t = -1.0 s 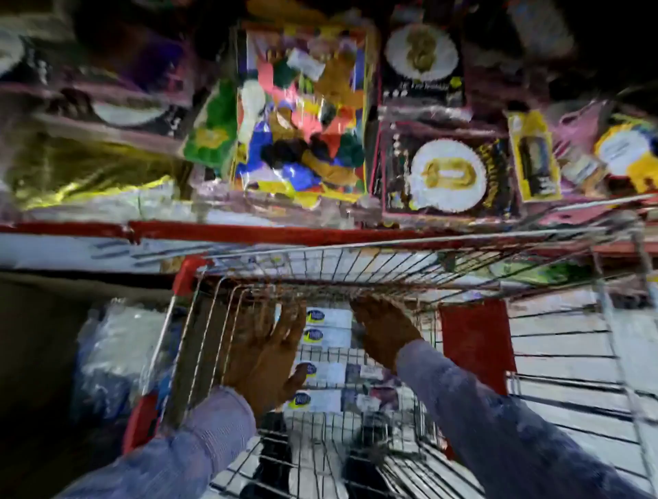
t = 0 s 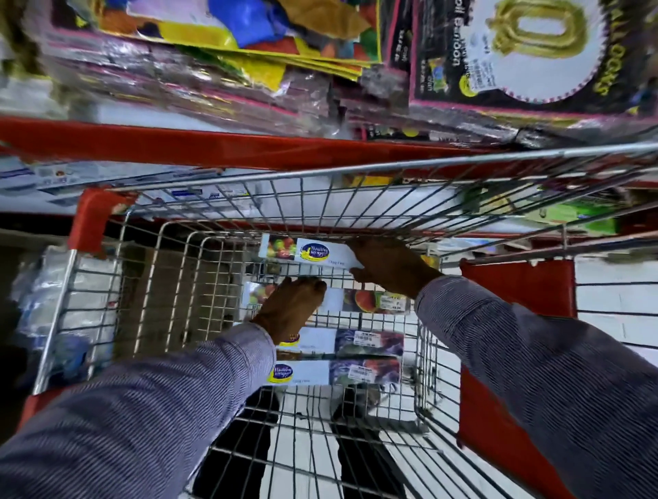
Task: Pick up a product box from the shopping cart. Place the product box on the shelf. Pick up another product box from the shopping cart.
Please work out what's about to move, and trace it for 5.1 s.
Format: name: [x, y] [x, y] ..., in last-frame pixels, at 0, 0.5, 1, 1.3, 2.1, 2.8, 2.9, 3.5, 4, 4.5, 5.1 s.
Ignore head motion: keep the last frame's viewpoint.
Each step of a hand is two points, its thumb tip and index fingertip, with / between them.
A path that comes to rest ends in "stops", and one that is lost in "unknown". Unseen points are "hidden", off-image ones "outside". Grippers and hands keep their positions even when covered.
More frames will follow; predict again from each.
light blue cling film box with fruit pictures: [344, 255] [364, 197] hidden hidden hidden hidden hidden hidden hidden hidden hidden
light blue cling film box with fruit pictures: [324, 299] [330, 345] hidden hidden hidden hidden hidden hidden hidden hidden hidden
light blue cling film box with food pictures: [327, 342] [327, 342] [327, 342] [327, 342] [327, 342] [327, 342] [327, 342] [327, 342] [327, 342] [321, 331] [328, 287]
light blue cling film box with food pictures: [324, 371] [324, 371] [324, 371] [324, 371] [324, 371] [324, 371] [324, 371] [324, 371] [324, 371] [308, 377] [303, 380]
left hand: [301, 296]/[315, 279] [273, 419]/[314, 313] unknown
right hand: [360, 274]/[354, 243] [396, 249]/[379, 173] unknown

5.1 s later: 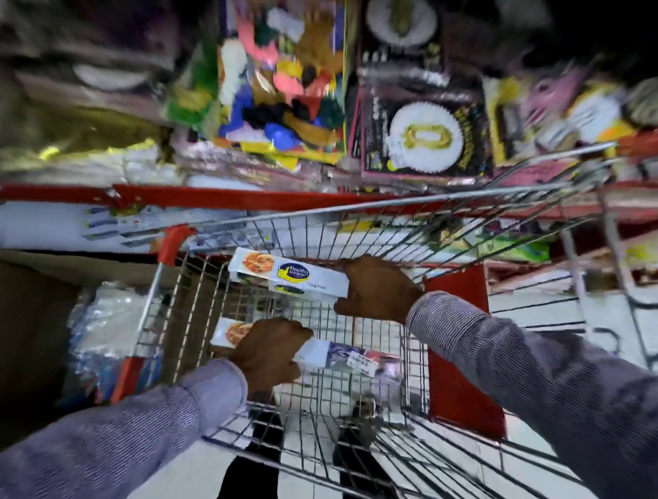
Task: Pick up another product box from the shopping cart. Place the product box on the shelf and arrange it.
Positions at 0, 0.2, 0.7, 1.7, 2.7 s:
light blue cling film box with food pictures: [324, 282] [325, 209] hidden hidden outside
light blue cling film box with food pictures: [308, 352] [300, 311] hidden hidden hidden
left hand: [295, 375]/[302, 343] [292, 338]/[296, 290] unknown
right hand: [332, 304]/[336, 272] [337, 242]/[340, 200] unknown

